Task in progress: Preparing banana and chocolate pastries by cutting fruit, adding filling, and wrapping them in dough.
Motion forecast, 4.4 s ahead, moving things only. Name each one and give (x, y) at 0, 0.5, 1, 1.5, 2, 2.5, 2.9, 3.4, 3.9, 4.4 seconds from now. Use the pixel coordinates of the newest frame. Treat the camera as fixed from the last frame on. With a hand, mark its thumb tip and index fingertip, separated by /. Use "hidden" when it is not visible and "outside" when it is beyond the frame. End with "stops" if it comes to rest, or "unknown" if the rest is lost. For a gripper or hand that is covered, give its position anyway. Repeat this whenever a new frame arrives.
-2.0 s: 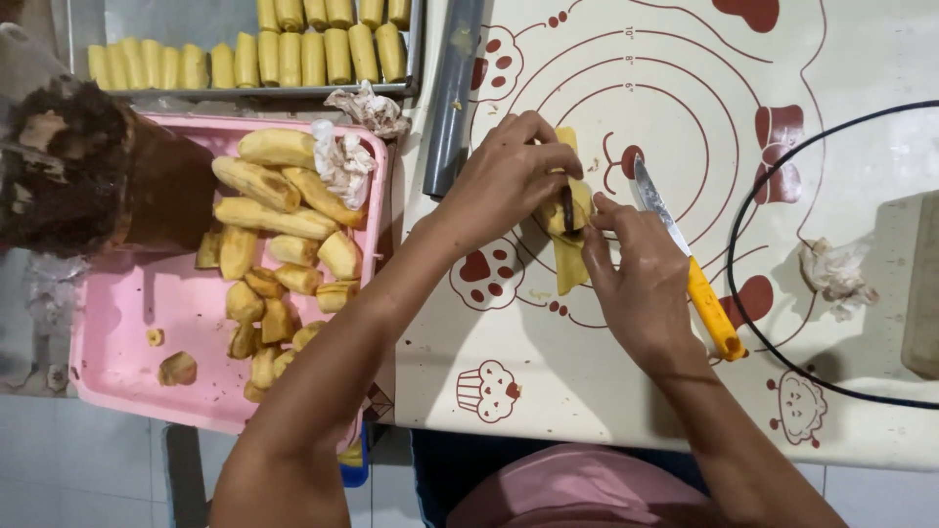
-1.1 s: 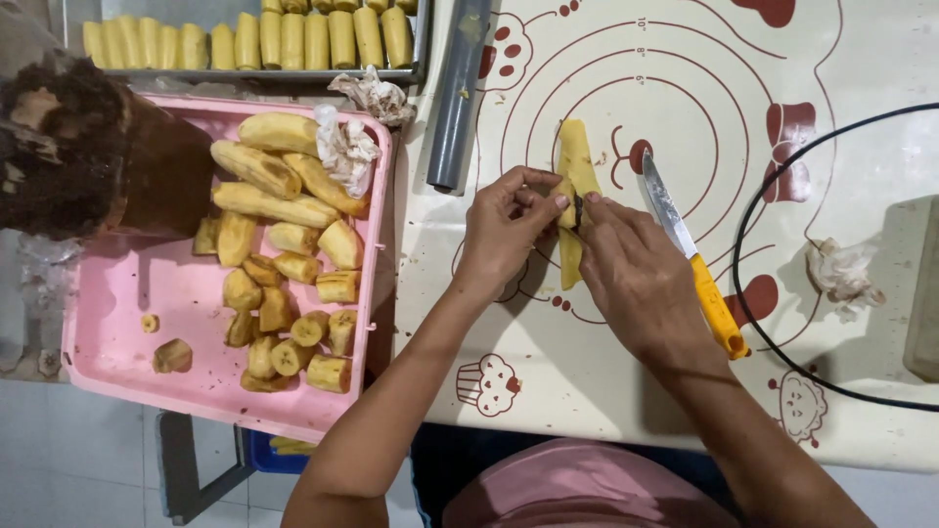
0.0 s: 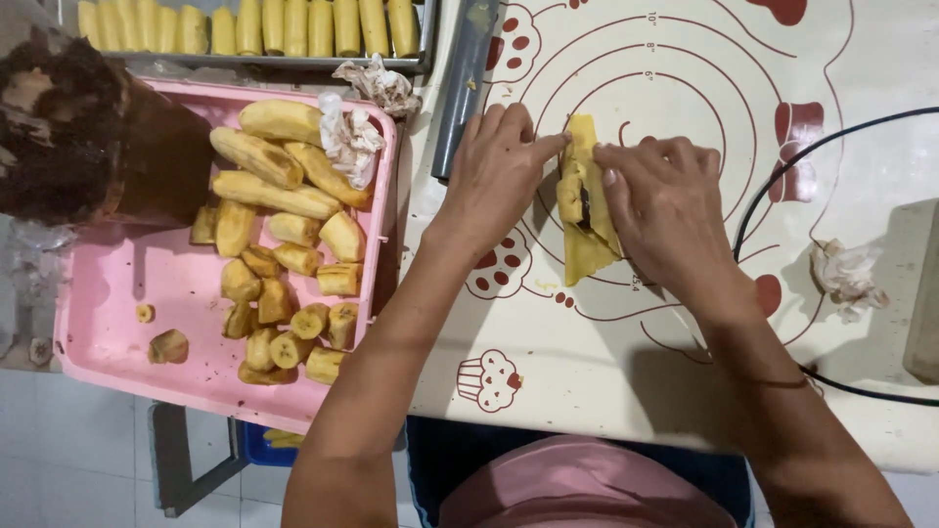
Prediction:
yellow dough pastry with banana and chocolate filling: (582, 201) (583, 202) (586, 199) (585, 191) (582, 193) (583, 205) (580, 207) (568, 211) stops
knife with yellow handle: (717, 275) (717, 275) (717, 275) (717, 275) (717, 275) (691, 265) (708, 210) (790, 173) stops
gray pipe rolling pin: (467, 73) (467, 73) (467, 73) (467, 73) (467, 73) (467, 73) (467, 73) (467, 73) (456, 1) (529, 32)
left hand: (535, 152)/(563, 143) (557, 233)/(572, 204) (559, 235)/(562, 212) (584, 254)/(554, 262) (569, 251)/(580, 236) (554, 244)/(564, 205) (500, 185)/(514, 137) (543, 226)/(556, 180) (478, 132)/(427, 98) (491, 133)/(469, 100)
right hand: (615, 170)/(594, 157) (607, 240)/(588, 202) (641, 224)/(622, 199) (624, 234)/(630, 234) (609, 238)/(620, 232) (682, 267)/(693, 214) (706, 209)/(716, 150) (607, 238)/(575, 181) (624, 199)/(599, 147) (671, 163)/(656, 103)

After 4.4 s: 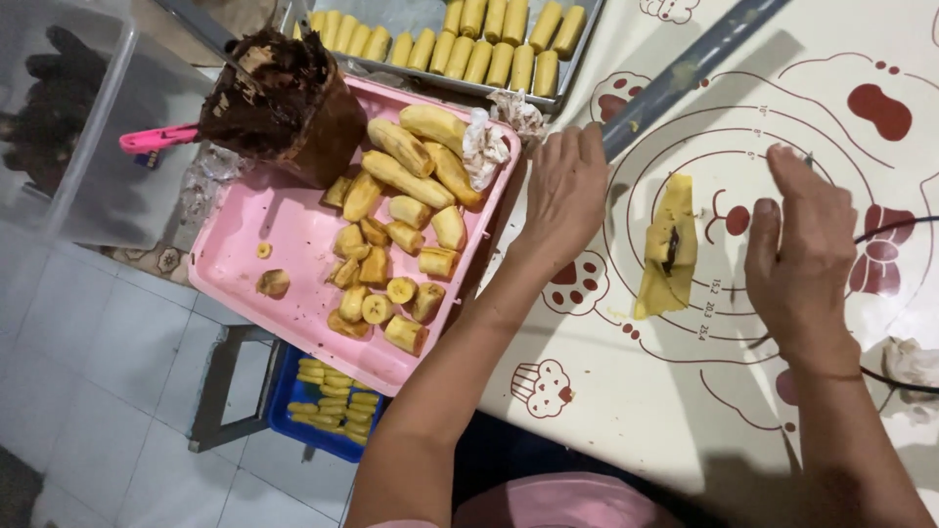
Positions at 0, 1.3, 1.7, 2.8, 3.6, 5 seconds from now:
gray pipe rolling pin: (668, 88) (677, 180) (665, 199) (685, 156) (684, 189) (693, 161)
left hand: (607, 163)/(597, 133) (565, 192)/(580, 158) (559, 189)/(584, 162) (635, 124)/(608, 69) (626, 184)/(615, 141) (643, 193)/(636, 133)
right hand: (773, 209)/(774, 154) (736, 199)/(742, 135) (716, 230)/(724, 185) (733, 130)/(735, 102) (711, 210)/(723, 172) (727, 180)/(720, 143)

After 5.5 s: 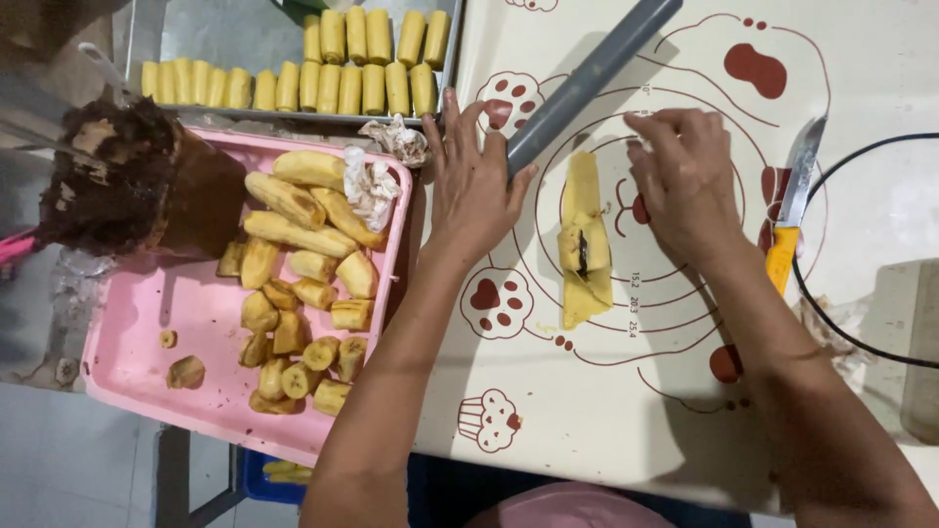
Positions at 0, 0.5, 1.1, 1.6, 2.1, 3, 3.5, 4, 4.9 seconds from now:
yellow dough pastry with banana and chocolate filling: (584, 246) (584, 246) (584, 246) (584, 246) (579, 251) (577, 253) (574, 255) (579, 255) (579, 265)
gray pipe rolling pin: (565, 106) (595, 179) (594, 153) (568, 109) (508, 115) (483, 134) stops
left hand: (532, 165)/(503, 160) (559, 210)/(551, 139) (570, 132)/(550, 92) (545, 153)/(522, 132) (515, 150)/(489, 118) (576, 194)/(572, 197) (588, 296)/(541, 255) (589, 275)/(556, 259) (580, 280)/(560, 253)
right hand: (635, 151)/(629, 122) (642, 175)/(649, 126) (644, 114)/(651, 99) (671, 117)/(662, 107) (586, 168)/(594, 165) (584, 218)/(589, 178) (576, 224)/(582, 225) (576, 231)/(581, 228) (630, 278)/(568, 240)

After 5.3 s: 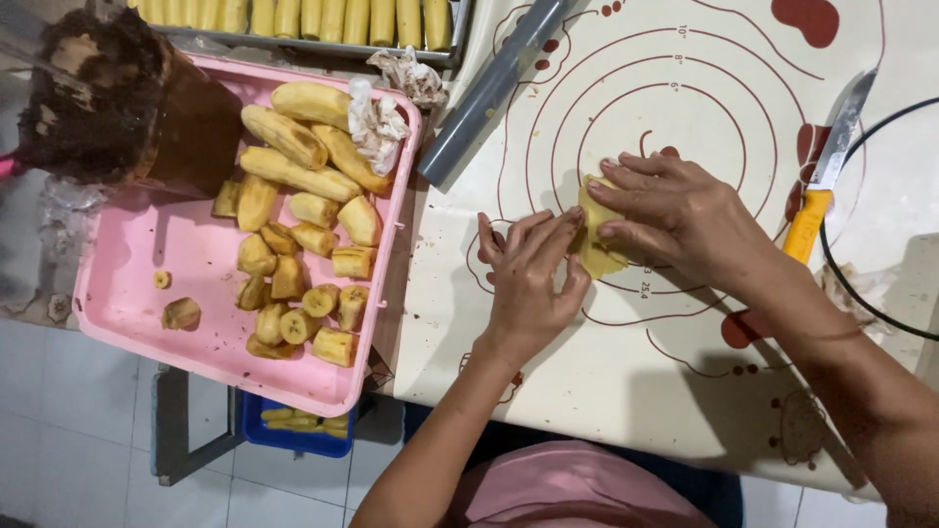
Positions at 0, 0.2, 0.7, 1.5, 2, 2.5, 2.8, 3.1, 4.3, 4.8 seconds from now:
gray pipe rolling pin: (502, 73) (502, 73) (502, 73) (502, 73) (512, 81) (583, 319) (579, 270) (586, 261) (596, 327) (591, 297)
left hand: (578, 262)/(582, 214) (592, 242)/(586, 215) (598, 232)/(606, 182) (605, 267)/(623, 220) (484, 124)/(481, 81) (507, 330)/(535, 287) (514, 279)/(540, 243) (536, 285)/(543, 215) (552, 325)/(564, 289) (543, 313)/(551, 276)
right hand: (605, 243)/(595, 194) (605, 245)/(597, 196) (605, 239)/(608, 172) (738, 233)/(749, 178) (735, 237)/(744, 190) (665, 330)/(659, 273) (659, 281)/(657, 235) (665, 270)/(659, 221) (673, 343)/(670, 308) (662, 315)/(664, 290)

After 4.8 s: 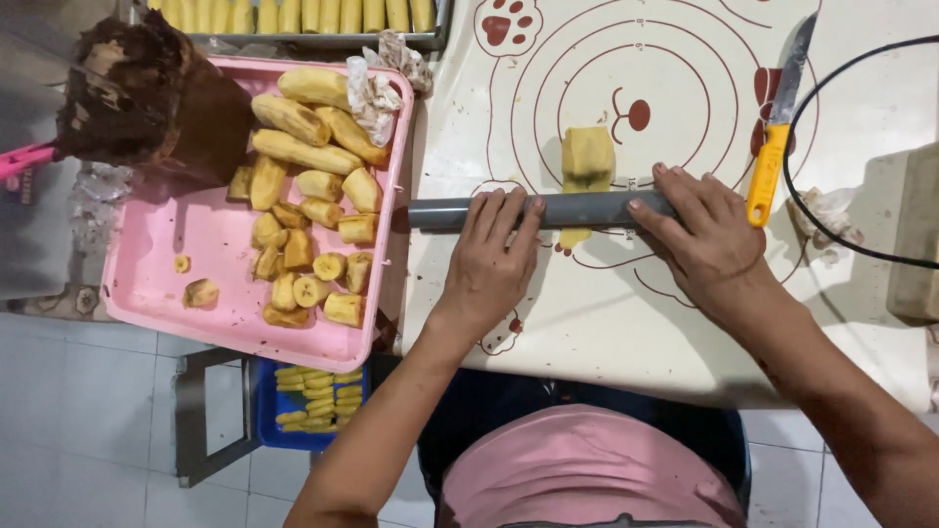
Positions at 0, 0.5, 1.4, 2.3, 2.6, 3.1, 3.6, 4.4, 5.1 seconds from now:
gray pipe rolling pin: (571, 210) (572, 240) (442, 103) stops
left hand: (531, 238)/(535, 199) (529, 248)/(550, 209) (539, 183)/(546, 170) (560, 204)/(557, 193) (557, 191)/(559, 185) (560, 174)/(568, 166) (565, 169)/(575, 153) (562, 158)/(571, 134) (567, 138)/(573, 116)
right hand: (640, 229)/(639, 202) (645, 267)/(642, 240) (556, 243)/(562, 235) (568, 220)/(575, 188) (580, 200)/(587, 177) (583, 183)/(588, 173) (594, 174)/(589, 156) (593, 147)/(604, 120) (598, 147)/(580, 135)

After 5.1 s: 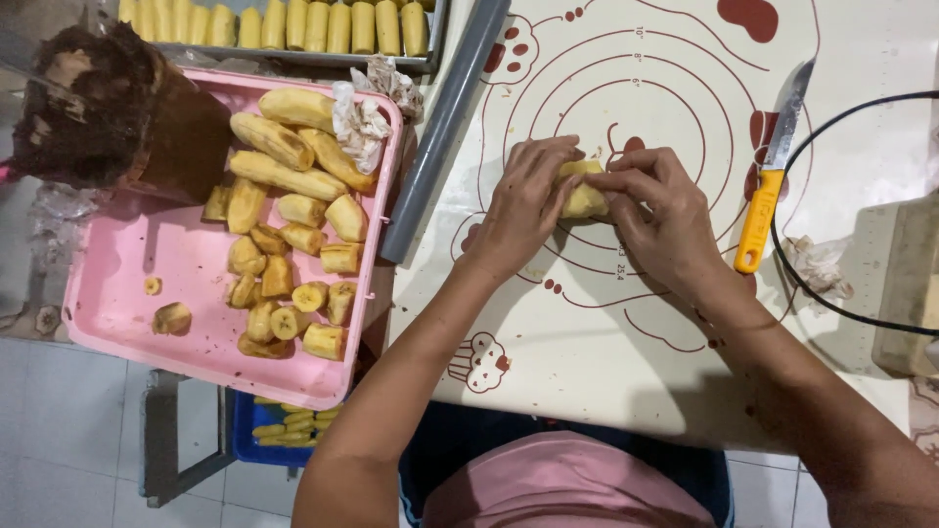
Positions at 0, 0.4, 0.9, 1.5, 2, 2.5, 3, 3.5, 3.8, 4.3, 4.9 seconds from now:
yellow dough pastry with banana and chocolate filling: (582, 191) (579, 194) (595, 186) (591, 240) (610, 333) (597, 349) (590, 353) (592, 358) (595, 349) (590, 337) (602, 325)
left hand: (575, 178)/(582, 157) (545, 204)/(559, 147) (570, 210)/(577, 154) (586, 266)/(577, 228) (593, 345)/(609, 326) (584, 344)/(595, 339) (587, 365)/(591, 342) (602, 388)/(598, 343) (602, 390)/(604, 339) (594, 366)/(596, 326) (609, 359)/(592, 295)
right hand: (607, 192)/(590, 179) (568, 226)/(559, 163) (592, 218)/(591, 153) (600, 277)/(592, 213) (583, 385)/(600, 268) (573, 388)/(580, 309) (579, 409)/(588, 303) (587, 422)/(587, 282) (605, 357)/(579, 302) (632, 336)/(594, 283) (614, 349)/(613, 295)

